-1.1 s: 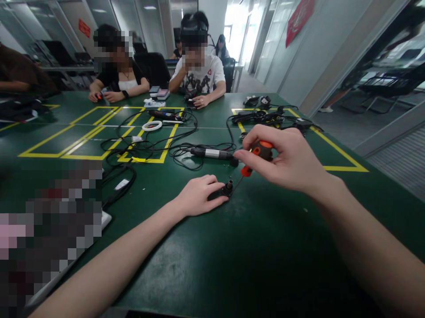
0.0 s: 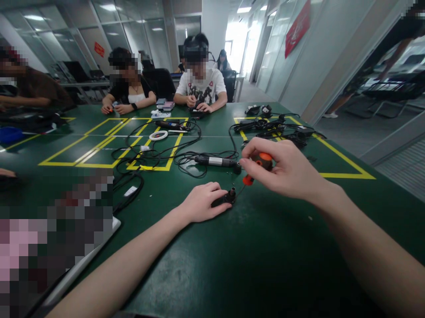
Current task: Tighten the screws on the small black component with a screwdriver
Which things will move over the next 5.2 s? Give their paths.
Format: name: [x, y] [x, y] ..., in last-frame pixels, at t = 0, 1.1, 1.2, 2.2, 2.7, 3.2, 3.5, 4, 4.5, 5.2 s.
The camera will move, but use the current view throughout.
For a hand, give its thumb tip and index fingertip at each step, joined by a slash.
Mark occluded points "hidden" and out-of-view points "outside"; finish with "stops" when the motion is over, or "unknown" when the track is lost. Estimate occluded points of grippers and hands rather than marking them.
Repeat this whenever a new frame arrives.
orange and black screwdriver: [251, 177] [249, 175] [249, 175] [249, 175] [249, 173] [247, 173] [247, 172] [244, 171] stops
left hand: [231, 206]/[226, 199] [230, 205]/[226, 199] [230, 205]/[226, 199] [231, 206]/[226, 199] [230, 205]/[228, 196] [229, 204]/[226, 198] [228, 203]/[229, 188] [226, 201]/[228, 190] stops
right hand: [241, 162]/[248, 166] [243, 167]/[245, 167] [244, 168]/[245, 166] [242, 163]/[245, 165] [245, 164]/[245, 164] [243, 161]/[244, 164] [245, 163]/[242, 161] [241, 160]/[238, 161] [237, 160]/[235, 160] [244, 152]/[242, 156]

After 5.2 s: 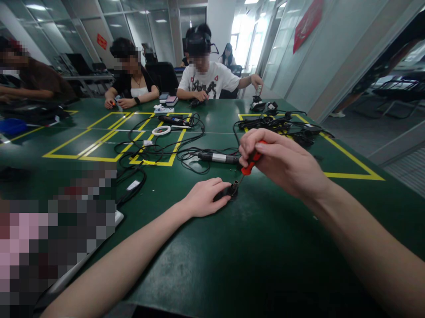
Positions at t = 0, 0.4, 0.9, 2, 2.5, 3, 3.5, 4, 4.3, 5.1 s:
orange and black screwdriver: [249, 165] [245, 166] [248, 165] [250, 161] [250, 162] [252, 163] [254, 163] [271, 165] [254, 168] [259, 184]
right hand: [251, 148]/[249, 152] [249, 141]/[246, 148] [256, 132]/[251, 146] [259, 128]/[249, 161] [261, 128]/[246, 164] [269, 122]/[248, 163] [271, 125]/[249, 160] [279, 108]/[271, 152] [243, 146]/[244, 144] [257, 164]/[254, 163]

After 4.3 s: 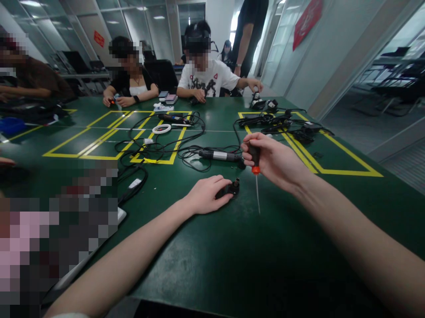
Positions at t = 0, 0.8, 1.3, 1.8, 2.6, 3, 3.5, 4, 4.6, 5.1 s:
orange and black screwdriver: [256, 165] [261, 181] [255, 170] [254, 169] [254, 168] [252, 165] [268, 162] [265, 162] [249, 181] [246, 203]
left hand: [231, 196]/[231, 188] [231, 196]/[230, 188] [231, 197]/[230, 188] [231, 196]/[230, 189] [232, 197]/[230, 188] [232, 196]/[230, 189] [231, 197]/[230, 188] [231, 197]/[230, 189] [232, 199]/[230, 189] [230, 197]/[219, 194]
right hand: [245, 143]/[246, 142] [259, 161]/[256, 160] [268, 139]/[270, 152] [265, 139]/[266, 151] [266, 137]/[267, 151] [262, 129]/[261, 148] [284, 118]/[277, 135] [271, 118]/[269, 139] [237, 152]/[237, 156] [238, 181]/[235, 183]

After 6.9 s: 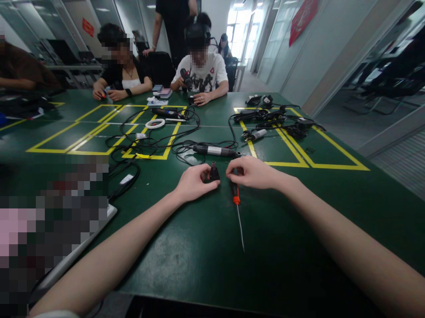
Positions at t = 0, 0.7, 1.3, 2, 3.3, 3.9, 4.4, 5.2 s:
orange and black screwdriver: [236, 198] [236, 170] [239, 155] [235, 155] [235, 155] [238, 156] [236, 155] [234, 156]
small black component: [212, 175] [215, 175] [220, 180] stops
left hand: [218, 183]/[211, 179] [220, 184]/[218, 173] [221, 189]/[219, 182] [209, 181]/[221, 177] [224, 186]/[224, 178] [224, 189]/[223, 178] [224, 189]/[223, 180] [216, 182]/[225, 164]
right hand: [229, 178]/[228, 180] [230, 158]/[231, 149] [239, 144]/[238, 130] [240, 146]/[229, 133] [242, 144]/[232, 124] [252, 139]/[234, 132] [244, 143]/[232, 131] [228, 155]/[222, 133]

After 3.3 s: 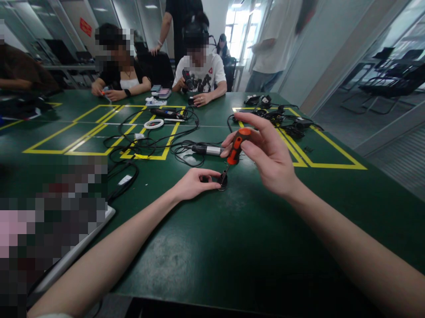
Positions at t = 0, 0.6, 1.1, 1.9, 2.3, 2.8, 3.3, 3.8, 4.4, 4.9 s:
left hand: [223, 186]/[223, 178] [223, 189]/[222, 179] [223, 189]/[222, 180] [215, 182]/[224, 164] [218, 188]/[228, 170] [220, 188]/[229, 171] [222, 189]/[226, 178] [222, 191]/[226, 179] [220, 183]/[224, 174] [215, 141]/[224, 135]
right hand: [240, 144]/[230, 124] [250, 139]/[232, 132] [243, 143]/[230, 131] [227, 155]/[221, 133] [228, 157]/[226, 141] [239, 146]/[231, 136] [236, 151]/[225, 136] [249, 135]/[235, 138] [243, 132]/[228, 146] [245, 127]/[226, 145]

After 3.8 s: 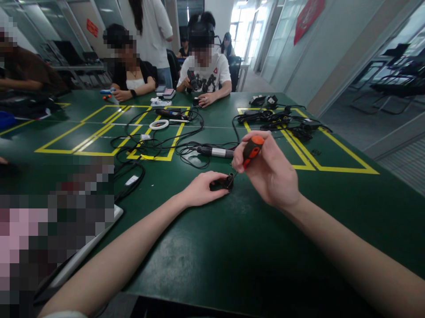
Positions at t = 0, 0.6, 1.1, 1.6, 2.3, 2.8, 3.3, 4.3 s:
orange and black screwdriver: [245, 161] [242, 156] [244, 153] [238, 162] [235, 149] [236, 151] stops
small black component: [223, 184] [223, 181] [230, 182] [230, 182] [230, 183] stops
left hand: [228, 192]/[231, 181] [225, 185]/[229, 176] [223, 144]/[231, 138] [257, 147]/[248, 145] [249, 117]/[246, 136] [256, 117]/[254, 136] [265, 125]/[255, 137] [268, 133]/[244, 140]
right hand: [259, 139]/[244, 142] [252, 136]/[236, 150] [255, 132]/[234, 149] [246, 148]/[226, 160] [227, 190]/[222, 177] [228, 190]/[224, 179] [228, 191]/[224, 181] [235, 191]/[228, 181]

